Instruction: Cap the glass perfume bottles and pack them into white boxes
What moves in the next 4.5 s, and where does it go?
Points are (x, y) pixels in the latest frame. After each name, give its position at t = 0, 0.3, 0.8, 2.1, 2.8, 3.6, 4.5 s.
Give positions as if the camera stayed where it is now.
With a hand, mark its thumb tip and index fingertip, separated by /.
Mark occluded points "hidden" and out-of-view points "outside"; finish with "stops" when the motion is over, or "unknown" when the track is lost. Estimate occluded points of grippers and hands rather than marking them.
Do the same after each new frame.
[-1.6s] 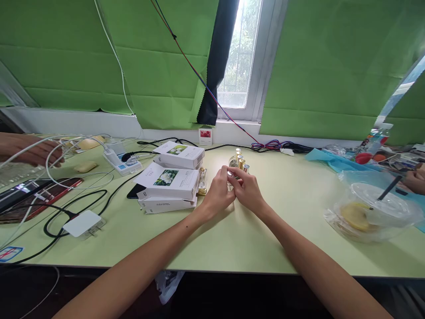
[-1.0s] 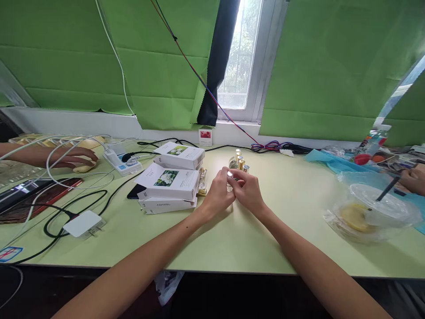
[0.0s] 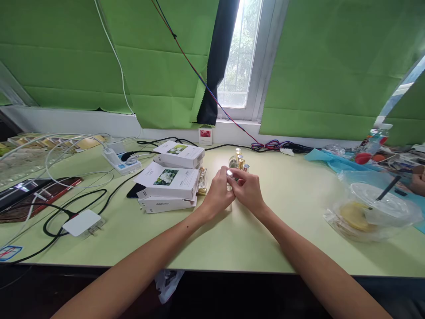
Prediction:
right hand: (228, 177)/(224, 173) (228, 176)/(224, 173) (228, 177)/(223, 173) (228, 177)/(223, 173) (228, 177)/(223, 173) (227, 176)/(223, 174) (227, 176)/(227, 182)

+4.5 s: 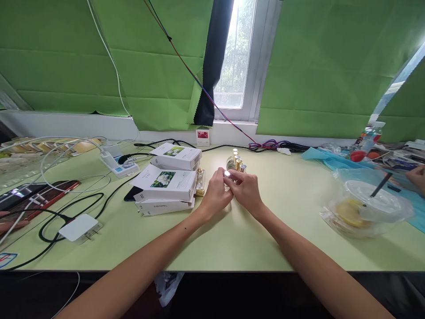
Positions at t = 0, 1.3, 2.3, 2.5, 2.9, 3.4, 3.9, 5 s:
left hand: (229, 186)/(229, 181) (234, 192)/(232, 182) (237, 195)/(234, 184) (236, 194)/(235, 185) (227, 187)/(228, 173) (221, 182)/(215, 165) (223, 183)/(219, 168) (219, 177)/(216, 171)
right hand: (224, 177)/(225, 183) (231, 178)/(227, 177) (241, 170)/(237, 170) (242, 169)/(238, 170) (244, 168)/(240, 167) (240, 170)/(236, 172) stops

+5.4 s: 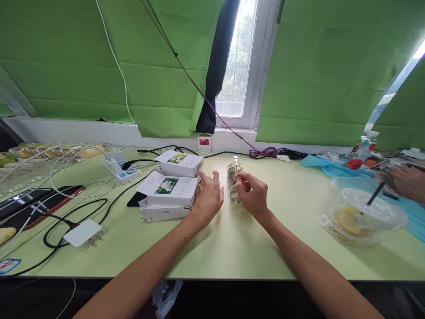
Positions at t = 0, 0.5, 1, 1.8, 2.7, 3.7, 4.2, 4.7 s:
small glass perfume bottle with metallic cap: (208, 182) (209, 181) (209, 181) (222, 186) stops
left hand: (220, 187)/(216, 176) (218, 188)/(215, 182) (220, 189)/(217, 185) (226, 194)/(229, 187) (211, 195)/(214, 182) (210, 194)/(213, 183) (212, 196)/(217, 189) (215, 195)/(218, 188)
right hand: (241, 179)/(236, 180) (236, 184)/(231, 184) (232, 187)/(227, 187) stops

